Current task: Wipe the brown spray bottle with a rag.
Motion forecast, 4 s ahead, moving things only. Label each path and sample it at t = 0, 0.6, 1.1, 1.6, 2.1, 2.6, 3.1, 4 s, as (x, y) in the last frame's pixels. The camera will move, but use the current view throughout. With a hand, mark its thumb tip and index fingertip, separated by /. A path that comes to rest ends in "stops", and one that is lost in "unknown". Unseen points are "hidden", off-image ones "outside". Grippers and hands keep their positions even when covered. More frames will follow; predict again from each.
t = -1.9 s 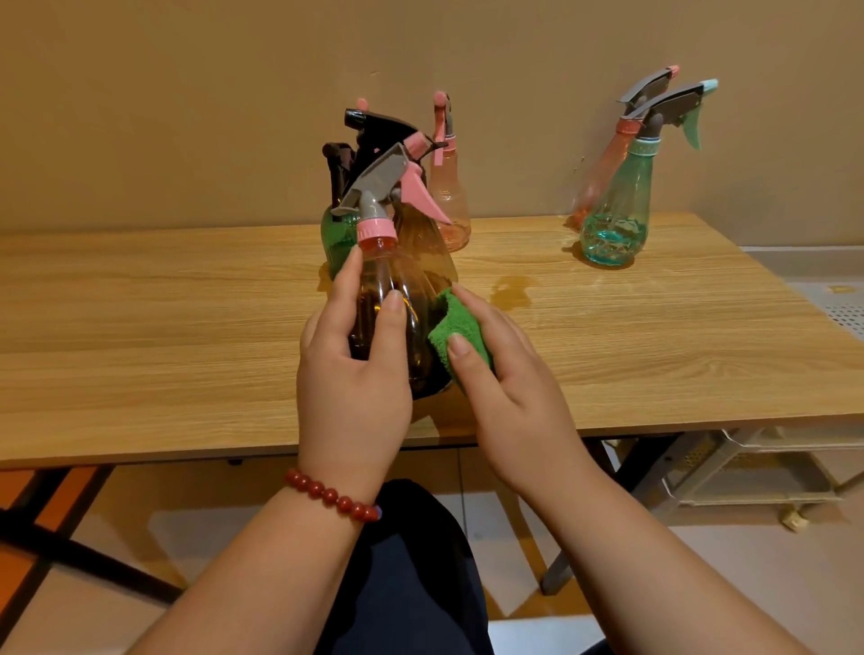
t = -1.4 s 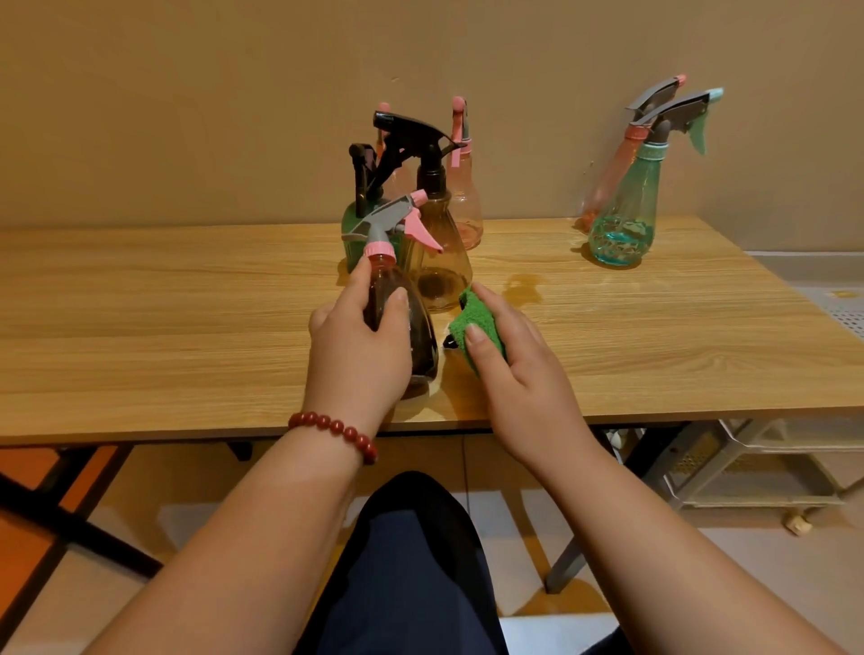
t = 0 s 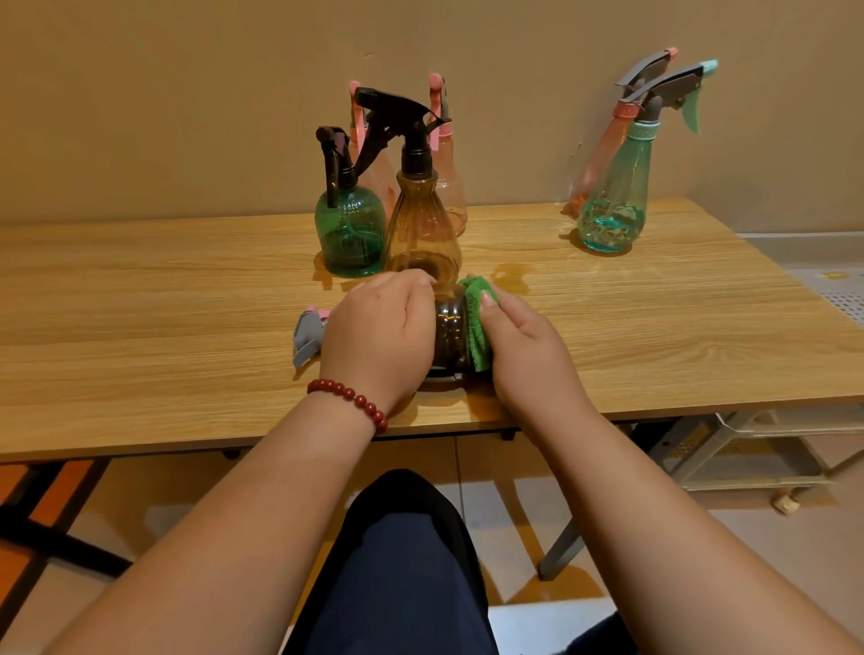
green rag: (477, 324) (462, 320) (464, 316) (473, 331) (474, 350) (472, 344) (473, 349) (474, 355)
right hand: (481, 292)/(464, 272) (468, 298)/(465, 261) (473, 285)/(460, 260) (481, 290)/(450, 294) (485, 313)/(476, 286) (484, 302)/(469, 287) (484, 309)/(473, 279) (483, 319)/(459, 302)

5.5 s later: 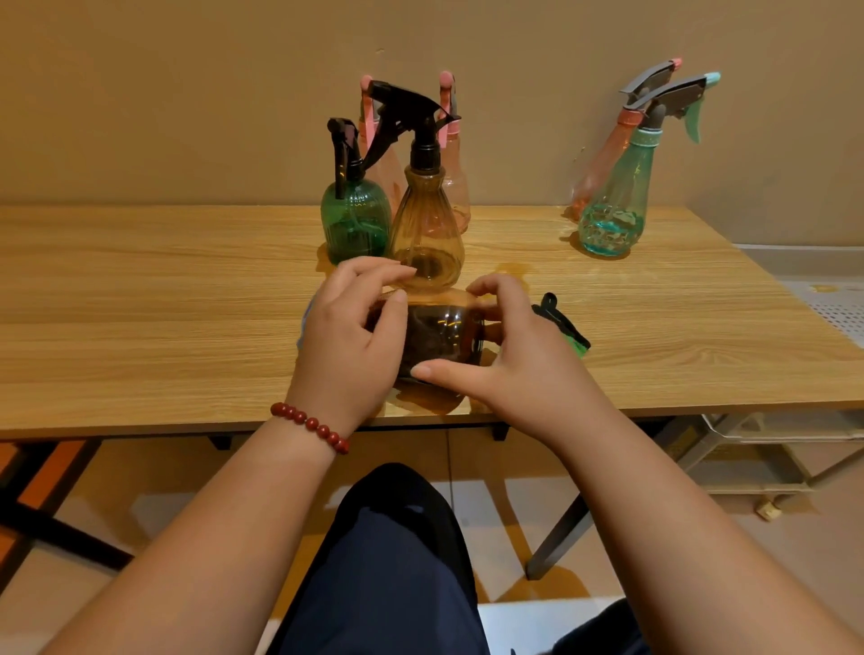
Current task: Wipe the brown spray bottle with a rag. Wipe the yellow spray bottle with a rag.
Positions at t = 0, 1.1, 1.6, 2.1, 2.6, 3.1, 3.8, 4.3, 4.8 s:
brown spray bottle with pink and grey trigger: (421, 338) (472, 252) (525, 214) (549, 170) (543, 181) stops
green rag: (567, 335) (539, 354) (567, 301) (581, 283) (579, 285) (578, 284) (577, 282) (569, 287) (505, 253)
left hand: (390, 285)/(408, 269) (505, 275)/(464, 209) (552, 233)/(516, 162) (571, 182)/(545, 127) (556, 186)/(533, 152) (558, 191)/(519, 152) (552, 186)/(517, 154) (516, 242)/(502, 191) (451, 249)/(393, 191)
right hand: (413, 368)/(457, 278) (522, 308)/(538, 257) (565, 302)/(555, 269) (561, 289)/(562, 257) (559, 288)/(560, 255) (558, 289)/(558, 257) (559, 286)/(557, 257) (551, 295)/(549, 263) (503, 260)/(498, 237)

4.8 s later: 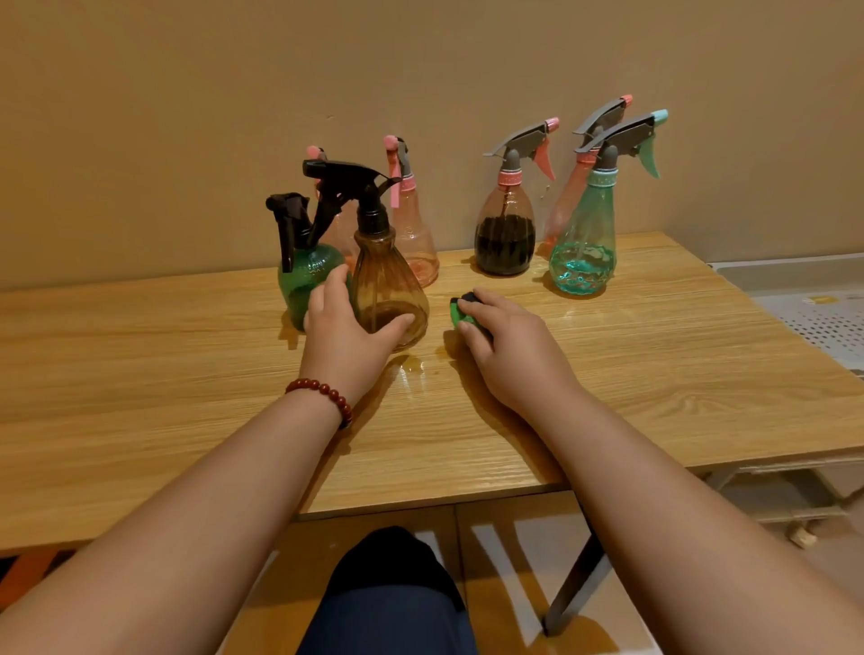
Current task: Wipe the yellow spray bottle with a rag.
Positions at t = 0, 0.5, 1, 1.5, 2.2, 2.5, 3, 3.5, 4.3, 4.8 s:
yellow ribbed spray bottle with black trigger: (385, 275) (399, 274) (395, 269) (397, 273) (400, 279) (408, 283) (406, 279) (404, 282) (407, 281) (423, 276)
green rag: (463, 312) (445, 282) (416, 274) (416, 277) (416, 262) (425, 305) (428, 293) (420, 262) (425, 276) (452, 290)
left hand: (408, 311)/(345, 257) (415, 304)/(365, 257) (389, 289)/(376, 241) (393, 296)/(379, 243) (400, 302)/(386, 245) (401, 304)/(391, 251) (394, 299)/(385, 248) (401, 301)/(391, 249) (388, 294)/(387, 250) (382, 281)/(395, 251)
right hand: (462, 319)/(458, 293) (441, 293)/(437, 259) (411, 280)/(409, 236) (411, 285)/(417, 230) (408, 262)/(421, 198) (417, 313)/(426, 249) (416, 299)/(438, 241) (414, 250)/(442, 197) (415, 256)/(441, 213) (434, 284)/(461, 245)

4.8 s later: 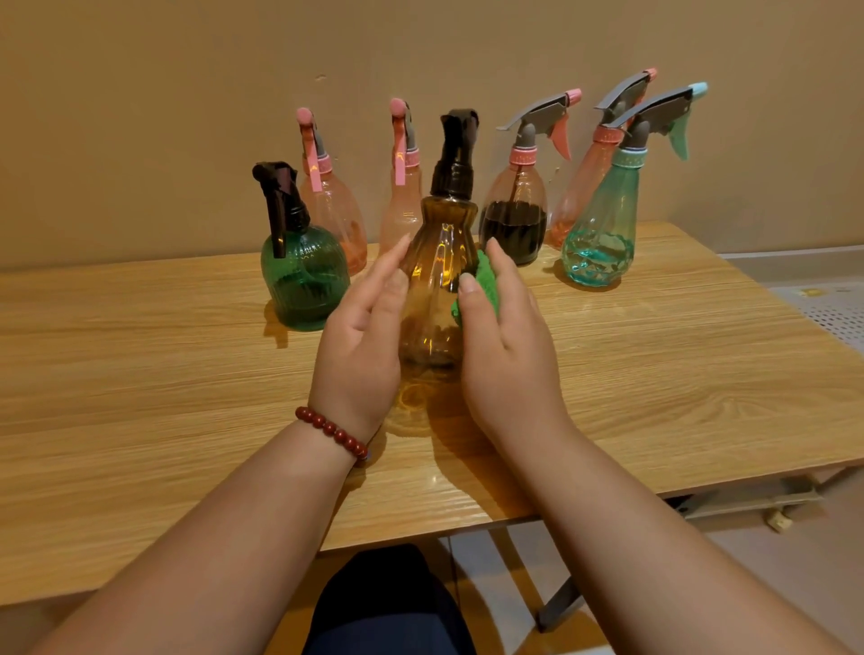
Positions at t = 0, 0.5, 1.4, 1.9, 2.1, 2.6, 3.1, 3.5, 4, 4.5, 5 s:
yellow ribbed spray bottle with black trigger: (440, 265) (412, 248) (409, 247) (429, 246) (411, 254) (419, 259) (424, 261) (431, 249) (423, 251) (432, 256) (449, 270)
green rag: (482, 282) (437, 297) (431, 299) (485, 287) (454, 305) (463, 302) (469, 298) (485, 293) (476, 297) (481, 301) (492, 297)
left hand: (404, 270)/(411, 235) (405, 271)/(396, 223) (397, 272)/(393, 223) (405, 267)/(394, 215) (420, 287)/(394, 217) (426, 297)/(407, 220) (427, 297)/(411, 222) (415, 272)/(411, 216) (420, 284)/(408, 215) (427, 290)/(421, 223) (437, 304)/(441, 233)
right hand: (465, 275)/(490, 229) (438, 302)/(447, 225) (436, 305)/(433, 239) (496, 281)/(479, 226) (456, 299)/(448, 235) (460, 299)/(458, 227) (463, 301)/(457, 222) (482, 285)/(474, 220) (484, 278)/(469, 226) (482, 281)/(469, 235) (496, 282)/(494, 221)

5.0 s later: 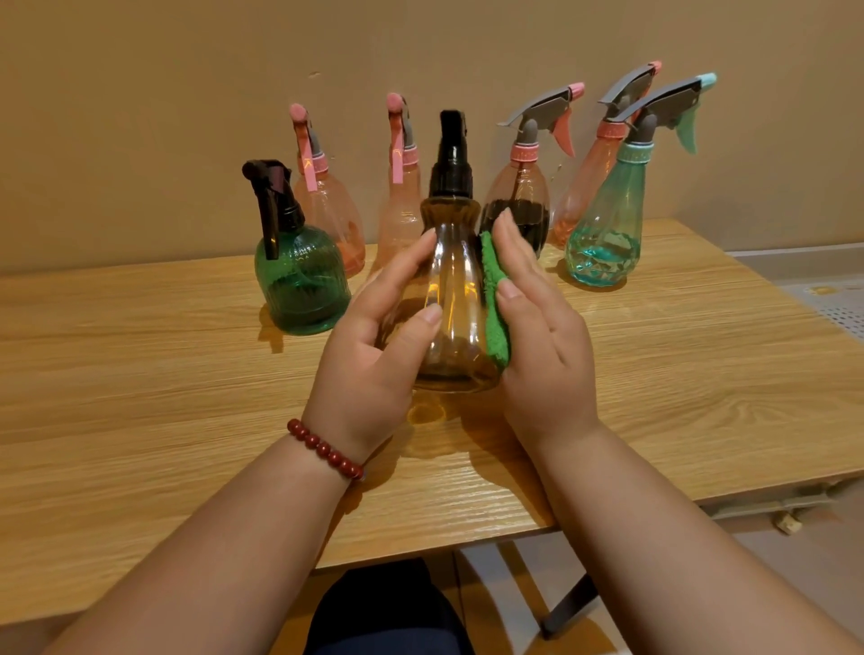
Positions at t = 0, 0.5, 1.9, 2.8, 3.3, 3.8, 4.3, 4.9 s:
yellow ribbed spray bottle with black trigger: (448, 270) (431, 267) (428, 255) (438, 259) (439, 275) (434, 280) (439, 266) (424, 270)
green rag: (494, 298) (468, 299) (477, 301) (495, 298) (465, 252) (461, 246) (495, 336) (489, 316)
left hand: (436, 307)/(439, 231) (427, 305)/(424, 230) (439, 300)/(406, 217) (420, 282)/(408, 214) (437, 310)/(436, 230) (426, 308)/(425, 232) (415, 292)/(412, 230) (447, 304)/(395, 213)
right hand: (498, 282)/(496, 219) (467, 294)/(470, 223) (480, 285)/(472, 228) (496, 284)/(482, 225) (457, 222)/(493, 140) (457, 211)/(490, 146) (487, 294)/(470, 289) (502, 282)/(461, 254)

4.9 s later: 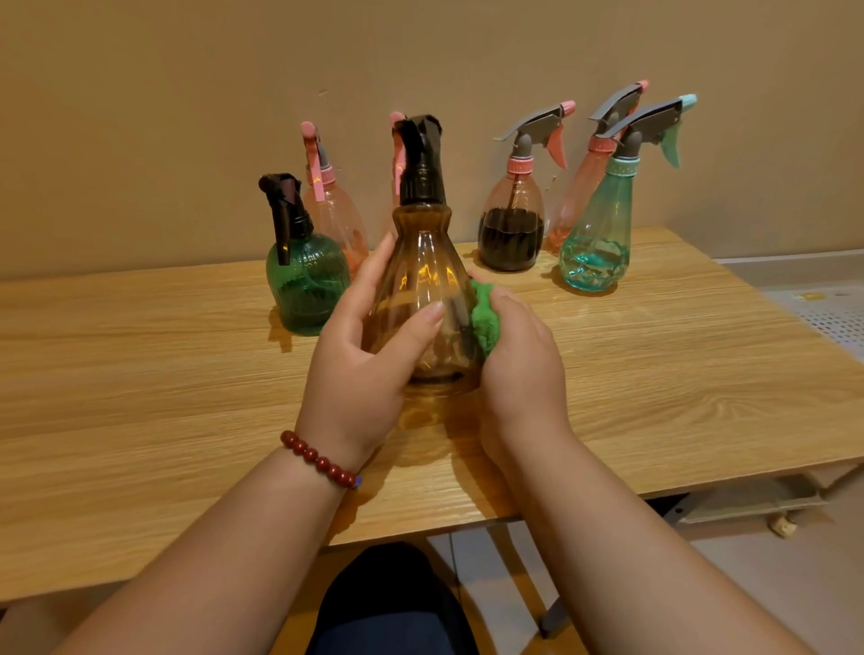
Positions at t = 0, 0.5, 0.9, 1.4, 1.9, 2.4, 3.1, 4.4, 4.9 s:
yellow ribbed spray bottle with black trigger: (424, 275) (391, 291) (358, 323) (381, 386) (418, 424) (444, 396) (445, 397) (449, 402) (450, 404)
green rag: (483, 317) (478, 349) (448, 377) (445, 354) (474, 366) (465, 353) (474, 370) (506, 446) (506, 449)
left hand: (444, 305)/(398, 224) (419, 305)/(354, 247) (372, 323)/(307, 268) (370, 368)/(340, 290) (407, 376)/(382, 337) (441, 351)/(448, 322) (426, 348)/(446, 317) stops
right hand: (495, 286)/(458, 261) (490, 315)/(452, 284) (428, 361)/(415, 302) (462, 320)/(415, 314) (490, 320)/(453, 320) (480, 330)/(464, 283) (484, 359)/(488, 303) (490, 393)/(489, 391) (493, 415)/(490, 403)

